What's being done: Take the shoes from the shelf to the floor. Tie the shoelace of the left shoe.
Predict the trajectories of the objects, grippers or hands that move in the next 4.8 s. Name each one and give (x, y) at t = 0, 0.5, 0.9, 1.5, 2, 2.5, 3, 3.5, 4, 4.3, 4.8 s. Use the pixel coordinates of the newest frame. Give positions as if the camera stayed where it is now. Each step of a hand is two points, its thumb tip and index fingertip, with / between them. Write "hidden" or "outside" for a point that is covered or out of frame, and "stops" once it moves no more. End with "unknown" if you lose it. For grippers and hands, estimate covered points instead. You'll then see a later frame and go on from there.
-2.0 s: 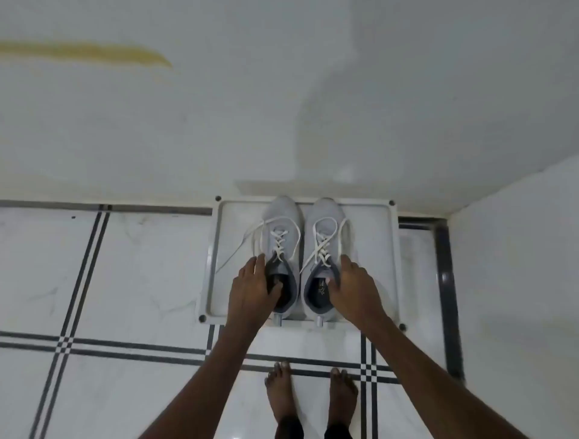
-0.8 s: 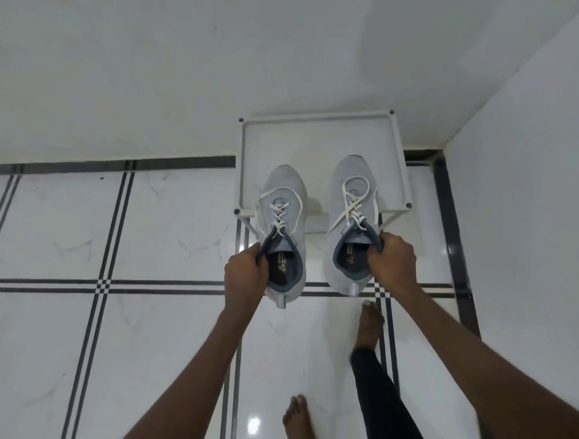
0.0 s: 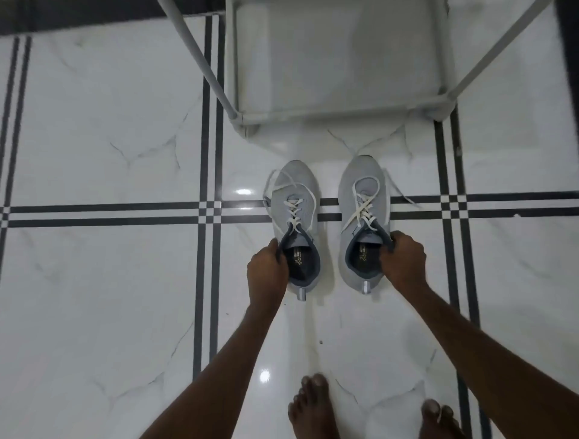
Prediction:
grey sneaker with white laces: (297, 226) (280, 226) (281, 230) (281, 231) (280, 233) (278, 240) (276, 239) (276, 236) (279, 232) (279, 233) (279, 238)
left hand: (276, 249)/(282, 250) (262, 242)/(257, 220) (265, 226)/(268, 225) (238, 233)/(242, 230) (258, 206)/(260, 206) (285, 203)/(292, 200) (260, 186)/(264, 198) (253, 184)/(253, 186) (232, 223)/(216, 218) (268, 231)/(264, 232) (269, 233)/(266, 231)
right hand: (388, 249)/(388, 251) (332, 244)/(339, 216) (295, 228)/(297, 231) (313, 216)/(312, 220) (292, 202)/(287, 203) (273, 138)/(263, 146) (278, 197)/(275, 202) (264, 194)/(259, 194) (318, 192)/(309, 191) (286, 221)/(279, 223) (293, 224)/(287, 228)

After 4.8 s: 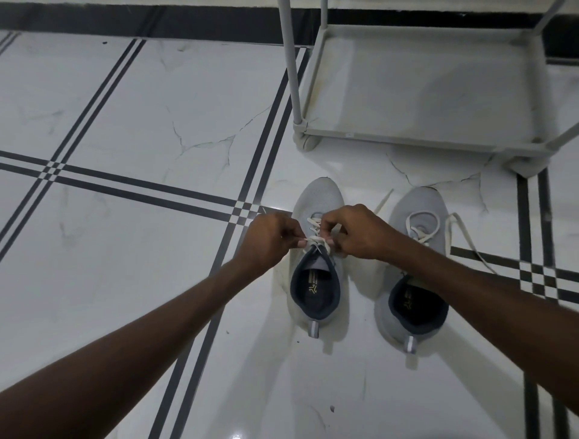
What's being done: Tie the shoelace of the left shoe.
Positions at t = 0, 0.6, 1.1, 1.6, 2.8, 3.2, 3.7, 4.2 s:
left hand: (306, 243)/(303, 240) (268, 261)/(275, 264) (274, 246)/(265, 253) (299, 213)/(300, 220) (305, 225)/(310, 230) (308, 235)/(304, 235) (311, 235)/(308, 234) (276, 256)/(272, 258)
right hand: (337, 240)/(329, 242) (377, 255)/(370, 256) (346, 249)/(347, 251) (308, 229)/(308, 228) (313, 235)/(309, 221) (314, 236)/(314, 227) (319, 241)/(308, 238) (346, 248)/(346, 249)

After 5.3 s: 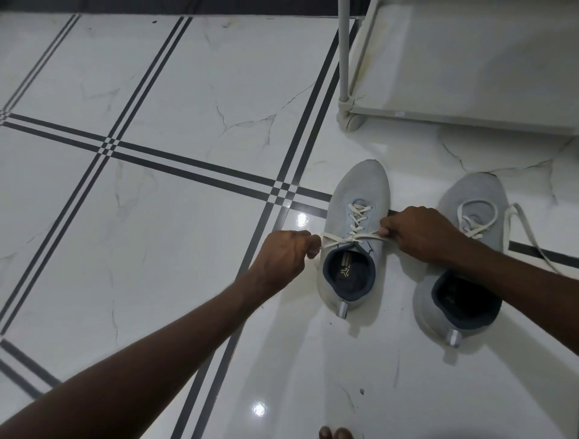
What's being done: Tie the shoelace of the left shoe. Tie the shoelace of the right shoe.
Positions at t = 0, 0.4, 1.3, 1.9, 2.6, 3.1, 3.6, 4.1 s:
grey sneaker with white laces: (466, 253) (466, 253) (466, 253) (478, 260) (478, 262) (482, 262) (470, 261) (479, 264)
left hand: (295, 246)/(310, 255) (354, 247)/(346, 223) (337, 241)/(318, 245) (455, 241)/(469, 227) (446, 253)/(455, 243) (462, 253)/(445, 251) (408, 243)/(413, 251) (442, 230)/(418, 238)
right hand: (389, 230)/(392, 238) (359, 236)/(361, 222) (365, 241)/(383, 244) (519, 266)/(505, 243) (505, 270)/(519, 279) (503, 271)/(511, 275) (517, 276)/(511, 279) (533, 268)/(532, 277)

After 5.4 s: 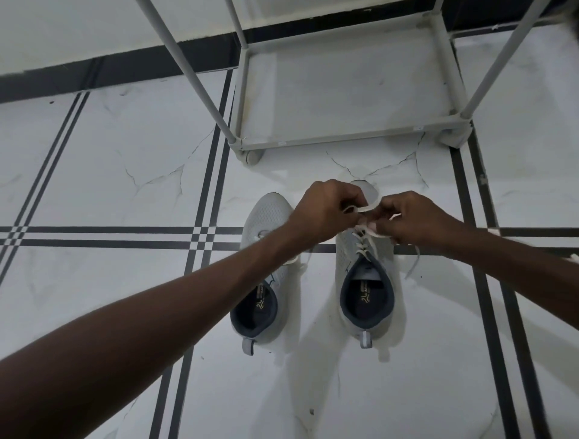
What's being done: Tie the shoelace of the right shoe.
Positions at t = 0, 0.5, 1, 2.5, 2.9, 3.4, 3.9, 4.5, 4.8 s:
left hand: (362, 214)/(359, 212) (347, 204)/(354, 206) (335, 254)/(328, 222) (304, 255)/(302, 259) (354, 218)/(356, 229) (344, 234)/(356, 223) (359, 232)/(362, 235) (371, 238)/(368, 246) (366, 242)/(364, 239)
right hand: (371, 225)/(368, 223) (388, 202)/(385, 209) (397, 247)/(387, 242) (432, 256)/(431, 264) (396, 244)/(391, 250) (372, 243)/(362, 227) (370, 238)/(363, 223) (378, 247)/(379, 238) (381, 246)/(370, 243)

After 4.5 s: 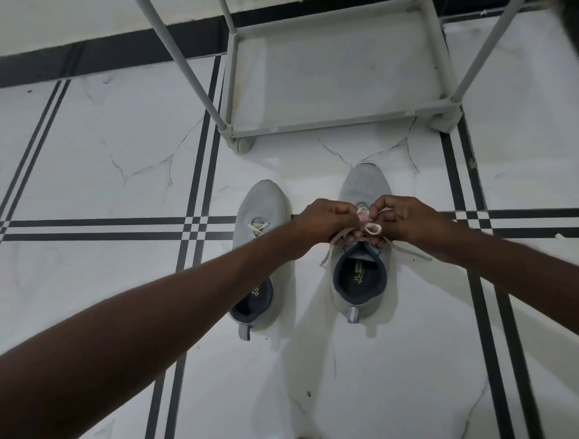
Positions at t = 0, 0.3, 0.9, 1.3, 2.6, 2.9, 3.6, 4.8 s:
grey sneaker with white laces: (260, 253) (260, 253) (260, 253) (260, 253) (260, 253) (260, 253) (260, 253) (263, 272)
left hand: (365, 222)/(362, 229) (360, 226)/(358, 223) (312, 253)/(315, 253) (344, 263)/(332, 249) (325, 246)/(315, 229) (352, 255)/(341, 244) (337, 258)/(328, 259) (258, 311)/(240, 257)
right hand: (371, 231)/(372, 222) (374, 229)/(364, 227) (397, 228)/(404, 228) (397, 233)/(400, 234) (396, 229)/(391, 223) (372, 248)/(362, 240) (372, 252)/(373, 250) (368, 277)/(383, 274)

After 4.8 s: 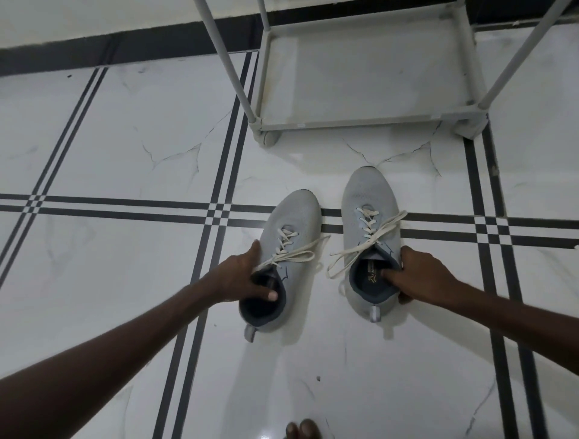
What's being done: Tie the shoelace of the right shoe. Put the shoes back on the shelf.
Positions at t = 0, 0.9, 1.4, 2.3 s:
grey sneaker with white laces: (283, 258) (235, 174) hidden outside
grey sneaker with white laces: (372, 240) (412, 133) hidden outside
left hand: (276, 295)/(260, 243) (175, 230)/(188, 206) unknown
right hand: (384, 271)/(399, 269) (519, 196)/(555, 205) unknown

